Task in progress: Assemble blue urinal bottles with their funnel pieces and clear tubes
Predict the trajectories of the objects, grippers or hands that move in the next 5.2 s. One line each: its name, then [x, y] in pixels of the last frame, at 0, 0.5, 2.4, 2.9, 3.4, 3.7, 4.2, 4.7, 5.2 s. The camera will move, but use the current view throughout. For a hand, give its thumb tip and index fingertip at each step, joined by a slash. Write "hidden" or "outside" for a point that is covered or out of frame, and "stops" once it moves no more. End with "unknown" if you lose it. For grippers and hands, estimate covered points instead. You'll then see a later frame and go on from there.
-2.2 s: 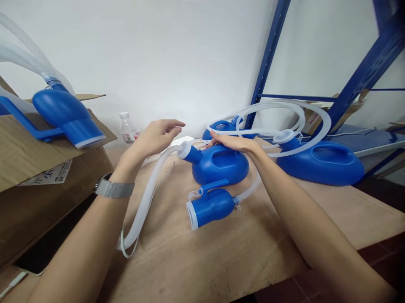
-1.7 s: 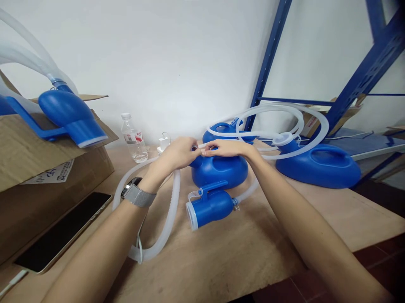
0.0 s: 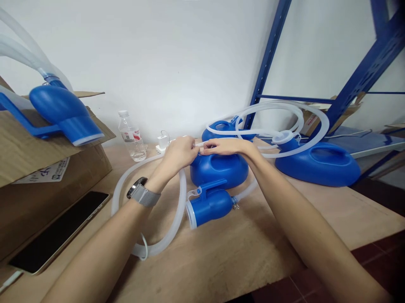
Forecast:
blue urinal bottle: [219, 167] [218, 168] hidden [246, 160] [239, 157] [234, 155] [240, 150] [236, 146] [225, 142]
blue funnel piece with handle: [211, 205] [211, 205] [211, 205] [233, 234] [236, 252] [233, 216] [236, 189] [253, 180] [249, 173]
clear tube with cap: [177, 219] [140, 219] [168, 158] [155, 177] [142, 186] [137, 183] [146, 177] [161, 176] [156, 177]
blue urinal bottle: [320, 164] [320, 164] [320, 164] [320, 164] [320, 164] [320, 164] [320, 160] [321, 156] [311, 169]
clear tube with cap: [278, 107] [278, 107] [278, 107] [278, 107] [278, 107] [278, 107] [283, 105] [287, 103] [285, 107]
left hand: [196, 147]/[193, 154] [196, 162]/[194, 145] [243, 186]/[247, 170] [265, 252]/[247, 213] [254, 216]/[249, 218] [238, 184]/[237, 188] [233, 165]/[240, 154] [239, 167]/[239, 163] [234, 163]/[233, 157]

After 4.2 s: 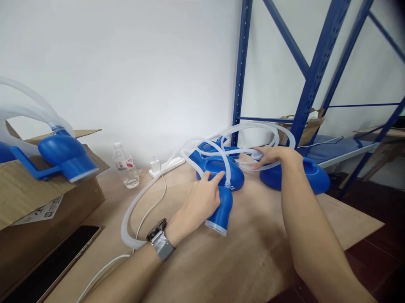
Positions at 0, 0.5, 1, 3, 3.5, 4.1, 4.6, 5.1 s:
blue urinal bottle: [220, 170] [220, 166] [210, 163] [203, 159] stops
blue funnel piece with handle: [220, 208] [237, 196] [233, 191] hidden hidden [237, 181] stops
clear tube with cap: [133, 206] [150, 203] [146, 203] hidden hidden [222, 148] stops
blue urinal bottle: [295, 172] [294, 168] [289, 180] [257, 234] [246, 232] [200, 229] [206, 217] [217, 225]
blue funnel piece with handle: hidden hidden hidden [33, 246] [135, 212] [112, 252] [109, 228] [115, 243]
clear tube with cap: [255, 126] [258, 125] [257, 128] [145, 73] [161, 82] [143, 164] [138, 175] [134, 195]
translucent funnel lid: hidden hidden hidden [12, 257] [115, 215] [125, 272] hidden hidden
left hand: [216, 185]/[222, 173] [224, 185]/[225, 180] [220, 182]/[220, 175] unknown

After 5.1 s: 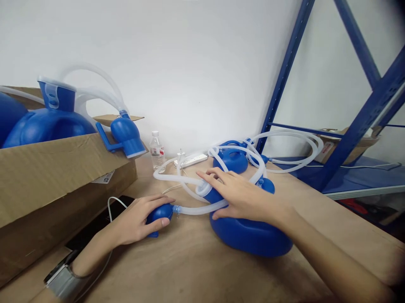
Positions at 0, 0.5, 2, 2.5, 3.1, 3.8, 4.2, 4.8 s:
blue urinal bottle: [249, 223] [242, 214] [236, 220] [237, 220] [239, 221] [240, 222] [238, 222] [237, 219]
blue funnel piece with handle: [160, 215] [164, 218] [158, 194] stops
clear tube with cap: [180, 179] [174, 180] [162, 183] [162, 181] [206, 227] stops
white plastic ring: hidden [194, 186] [191, 198] [193, 197] [196, 198] [200, 194] [197, 193] [195, 192]
left hand: [167, 218]/[174, 200] [174, 214]/[178, 201] [181, 175]/[180, 176] [177, 190]/[176, 194] [213, 207]/[195, 213] [211, 201]/[192, 207] [208, 197]/[190, 209] [204, 195]/[195, 207]
right hand: [213, 211]/[195, 174] [209, 187]/[192, 179] [209, 194]/[195, 177] [205, 207]/[191, 187] [207, 214]/[208, 205] [207, 214]/[208, 207] [207, 213]/[209, 206] [206, 210]/[208, 204]

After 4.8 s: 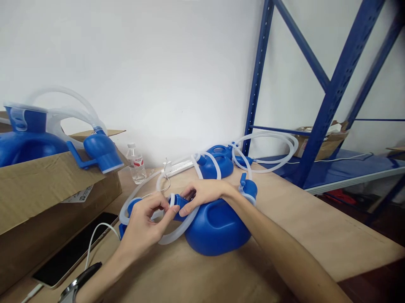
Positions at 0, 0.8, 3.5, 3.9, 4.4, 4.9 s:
blue funnel piece with handle: [133, 209] [133, 209] [150, 197] [153, 197] [155, 197] [154, 201]
white plastic ring: [172, 201] [175, 198] [177, 233] stops
left hand: [178, 203]/[169, 217] [187, 200]/[185, 193] [143, 192]/[146, 184] [146, 190]/[145, 183] [145, 189]/[148, 198] [145, 193]/[148, 186]
right hand: [179, 218]/[185, 212] [184, 213]/[186, 208] [146, 207]/[147, 183] [139, 207]/[152, 176] [143, 206]/[149, 182] [143, 213]/[149, 178]

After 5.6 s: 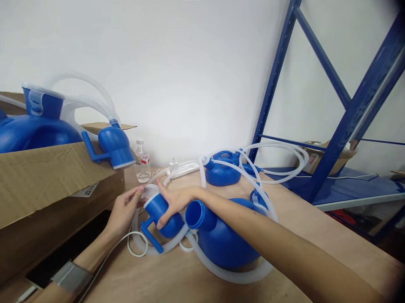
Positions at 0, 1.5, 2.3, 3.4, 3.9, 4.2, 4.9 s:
translucent funnel lid: [150, 194] [154, 195] [146, 196] hidden [151, 206] stops
left hand: [148, 188]/[151, 186] [162, 199]/[152, 209] [158, 193]/[160, 201] unknown

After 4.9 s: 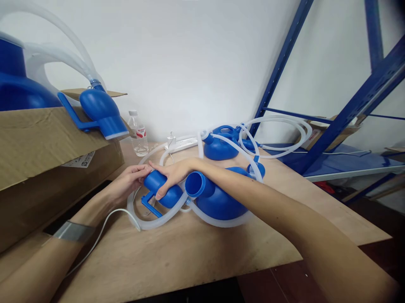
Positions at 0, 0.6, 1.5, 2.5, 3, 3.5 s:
blue funnel piece with handle: [162, 189] [170, 166] [166, 154] stops
translucent funnel lid: [146, 175] [156, 187] [164, 194] [164, 194] [164, 194] hidden
left hand: [155, 168]/[149, 175] [157, 172]/[148, 179] [174, 177]/[171, 182] [179, 176]/[178, 178] [178, 176]/[176, 183] [178, 177]/[175, 184]
right hand: [154, 202]/[148, 159] [158, 172]/[164, 141] [158, 154]/[158, 134] [157, 155]/[159, 137] [160, 154]/[157, 133] [159, 152]/[159, 132]

